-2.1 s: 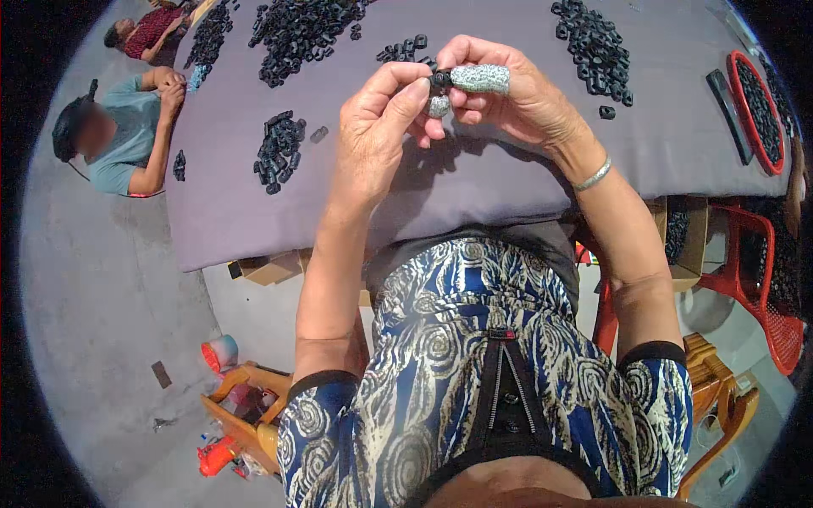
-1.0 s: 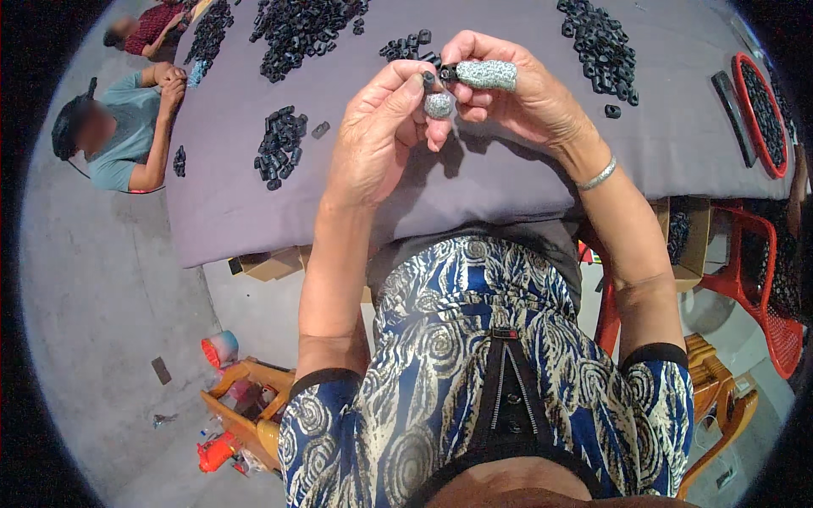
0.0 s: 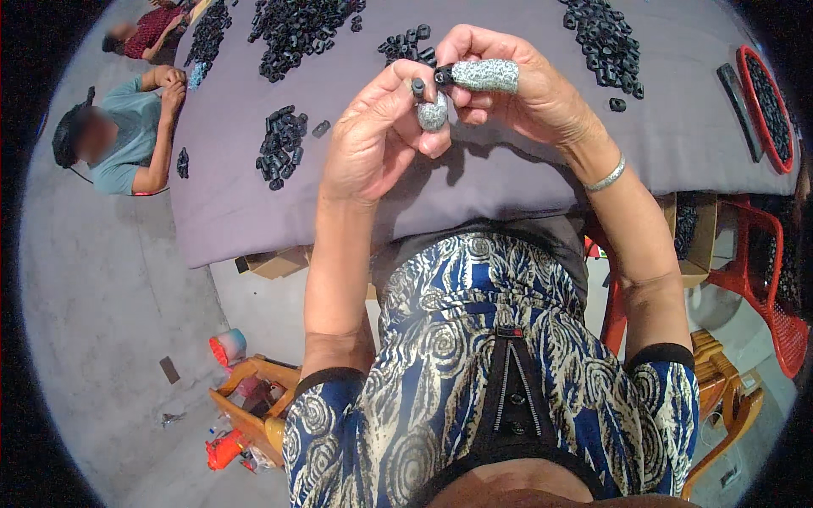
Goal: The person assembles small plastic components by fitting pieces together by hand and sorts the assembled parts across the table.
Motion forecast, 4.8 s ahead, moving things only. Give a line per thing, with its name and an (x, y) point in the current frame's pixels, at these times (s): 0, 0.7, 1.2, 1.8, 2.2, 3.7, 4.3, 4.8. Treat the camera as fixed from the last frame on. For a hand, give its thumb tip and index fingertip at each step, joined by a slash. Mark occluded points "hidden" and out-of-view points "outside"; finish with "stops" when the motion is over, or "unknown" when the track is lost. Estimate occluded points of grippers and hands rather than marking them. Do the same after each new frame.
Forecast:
black plastic housing: (443, 76) (441, 80) (442, 80) (465, 46) (476, 29) (460, 49) (448, 63) (443, 68)
small black plastic insert: (418, 86) (410, 91) (414, 91) (430, 86) (430, 105) (414, 80) (436, 63) (434, 68)
left hand: (398, 84)/(424, 90) (392, 89)/(418, 97) (393, 85)/(418, 96) (421, 89)/(423, 87) (422, 117)/(422, 110) (408, 83)/(411, 75) (424, 67)/(432, 55) (422, 69)/(428, 56)
right hand: (466, 64)/(447, 72) (460, 65)/(443, 70) (465, 67)/(445, 72) (504, 41)/(469, 36) (505, 16)/(486, 16) (487, 44)/(460, 42) (472, 56)/(456, 57) (462, 62)/(449, 63)

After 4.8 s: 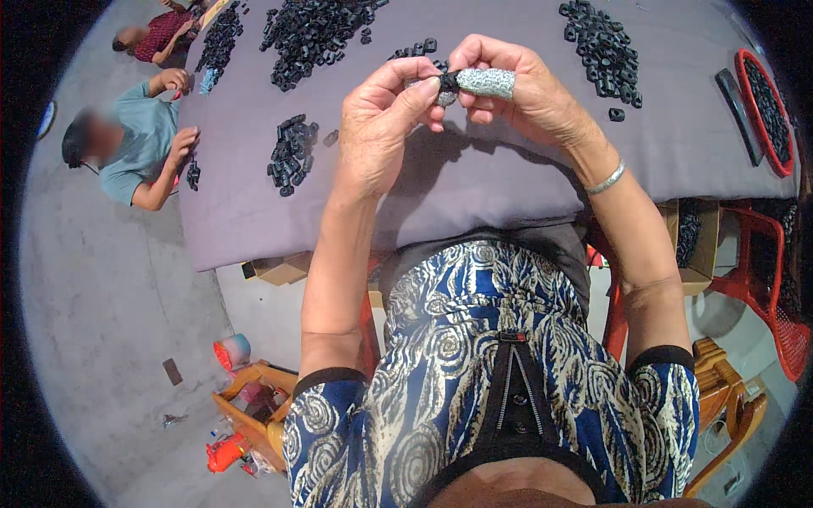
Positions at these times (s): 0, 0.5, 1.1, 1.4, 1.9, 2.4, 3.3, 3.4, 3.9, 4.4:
black plastic housing: (450, 81) (447, 88) (446, 77) (453, 62) (456, 65) (458, 66) (461, 58) (462, 57) (465, 53) (469, 54)
small black plastic insert: (441, 81) (440, 88) (439, 79) (448, 62) hidden hidden hidden hidden hidden hidden
left hand: (429, 82)/(435, 69) (428, 88)/(436, 76) (436, 77)/(439, 68) (440, 58)/(442, 51) (446, 65)/(454, 62) (443, 66)/(449, 77) (457, 61)/(461, 62) (452, 62)/(454, 69) (461, 56)/(465, 55) (462, 55)/(465, 48)
right hand: (467, 75)/(455, 76) (462, 79)/(454, 84) (457, 75)/(455, 77) (459, 65)/(461, 70) (465, 62)/(467, 71) (464, 65)/(467, 70) (469, 62)/(472, 63) (468, 61)/(471, 63) (473, 58)/(476, 61) (477, 64)/(483, 61)

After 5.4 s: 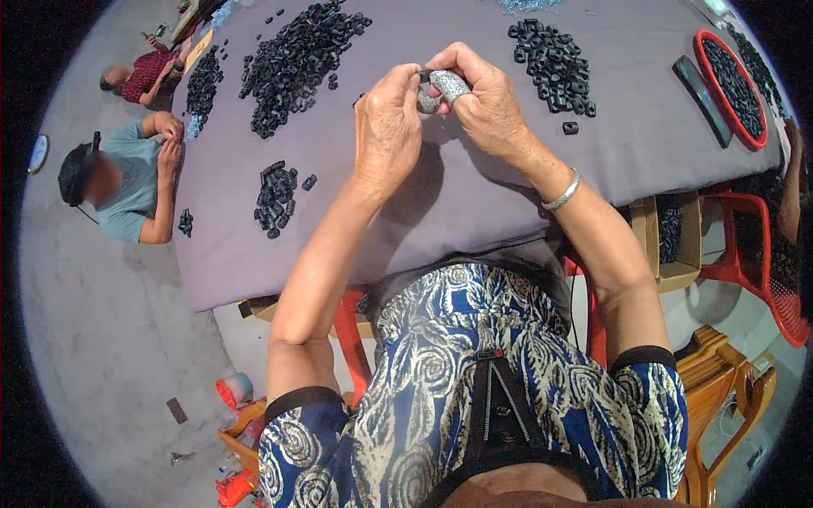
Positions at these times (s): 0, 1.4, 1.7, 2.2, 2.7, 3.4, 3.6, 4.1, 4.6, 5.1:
black plastic housing: (426, 75) (428, 71) (428, 72) (424, 73) (419, 81) (419, 87) (417, 88) (413, 95) stops
small black plastic insert: hidden hidden hidden (418, 72) (414, 80) (414, 87) (413, 89) (410, 91) (406, 94) (402, 97)
left hand: (415, 81)/(419, 76) (418, 69)/(421, 66) (420, 68)/(420, 60) (411, 77)/(415, 71) (409, 78)/(423, 86) (408, 86)/(420, 94) (408, 88)/(419, 95) (400, 94)/(403, 113) (400, 94)/(401, 115) (398, 98)/(410, 106)
right hand: (434, 83)/(434, 72) (442, 76)/(441, 68) (444, 78)/(442, 66) (441, 75)/(433, 66) (437, 85)/(425, 78) (432, 89)/(424, 88) (430, 92)/(421, 88) (425, 103)/(418, 98) (424, 105)/(417, 96) (418, 103)/(414, 98)

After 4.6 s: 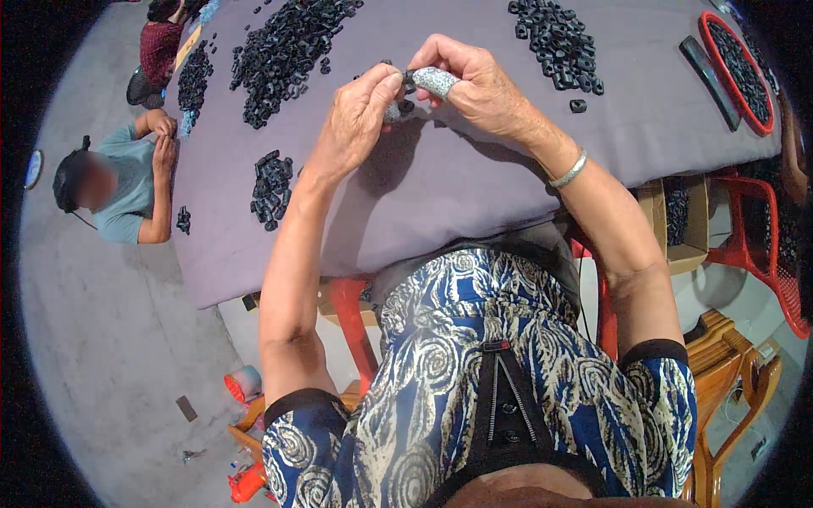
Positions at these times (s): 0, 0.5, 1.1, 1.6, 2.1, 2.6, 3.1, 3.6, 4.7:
right hand: (421, 85)/(414, 76) (415, 84)/(411, 78) (422, 82)/(414, 82) (420, 81)/(412, 81) (415, 90)/(415, 81) (428, 65)/(426, 69) (430, 82)/(414, 77) (433, 80)/(416, 76) (428, 75)/(415, 74)

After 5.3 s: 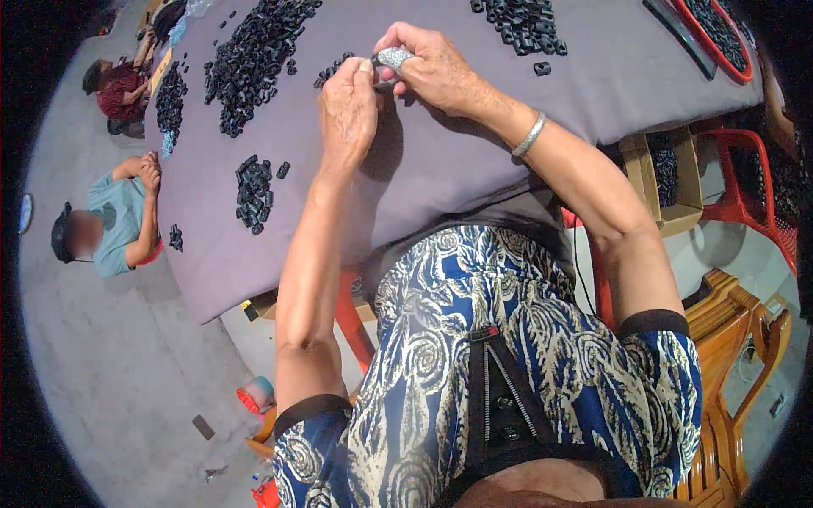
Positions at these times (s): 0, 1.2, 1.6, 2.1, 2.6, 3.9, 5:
black plastic housing: (376, 60) (375, 63) (377, 60) (380, 47) stops
small black plastic insert: hidden (368, 67) (372, 62) (375, 48) (373, 45) hidden hidden
left hand: (363, 64)/(372, 77) (366, 73)/(369, 59) (367, 77)/(369, 67) (371, 66)/(370, 54) (370, 53)/(375, 43) (373, 36)/(382, 32) (380, 45)/(378, 40)
right hand: (387, 56)/(379, 59) (383, 60)/(379, 65) (383, 55)/(381, 60) (392, 37)/(390, 46) (388, 46)/(382, 47) (397, 45)/(387, 37) (401, 40)/(395, 36)

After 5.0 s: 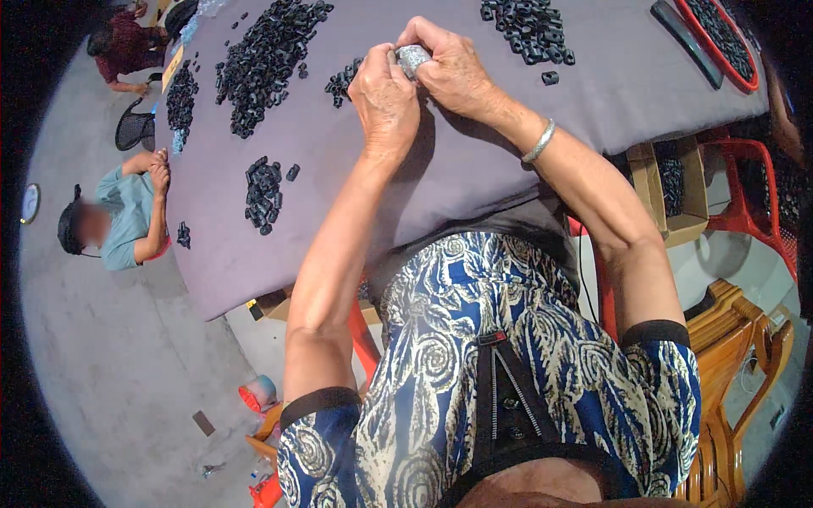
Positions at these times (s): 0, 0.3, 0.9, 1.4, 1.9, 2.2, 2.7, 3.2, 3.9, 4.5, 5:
black plastic housing: (395, 53) (395, 49) (395, 48) (391, 59) (390, 78) hidden hidden hidden (402, 136) (399, 121) (393, 120)
left hand: (392, 53)/(390, 48) (385, 50)/(393, 45) (382, 51)/(389, 42) (389, 64)/(386, 55) (384, 74)/(387, 70) (398, 99)/(408, 95) (399, 133)/(410, 126) (398, 132)/(409, 132) (398, 125)/(408, 122) (400, 128)/(409, 116) (394, 129)/(400, 118)
right hand: (412, 48)/(407, 44) (405, 48)/(400, 46) (404, 48)/(399, 47) (401, 57)/(397, 58) (397, 84)/(397, 83) (401, 80)/(388, 71) (409, 129)/(373, 130) (408, 132)/(388, 129) (406, 127)/(384, 121) (410, 127)/(392, 115) (401, 121)/(393, 114)

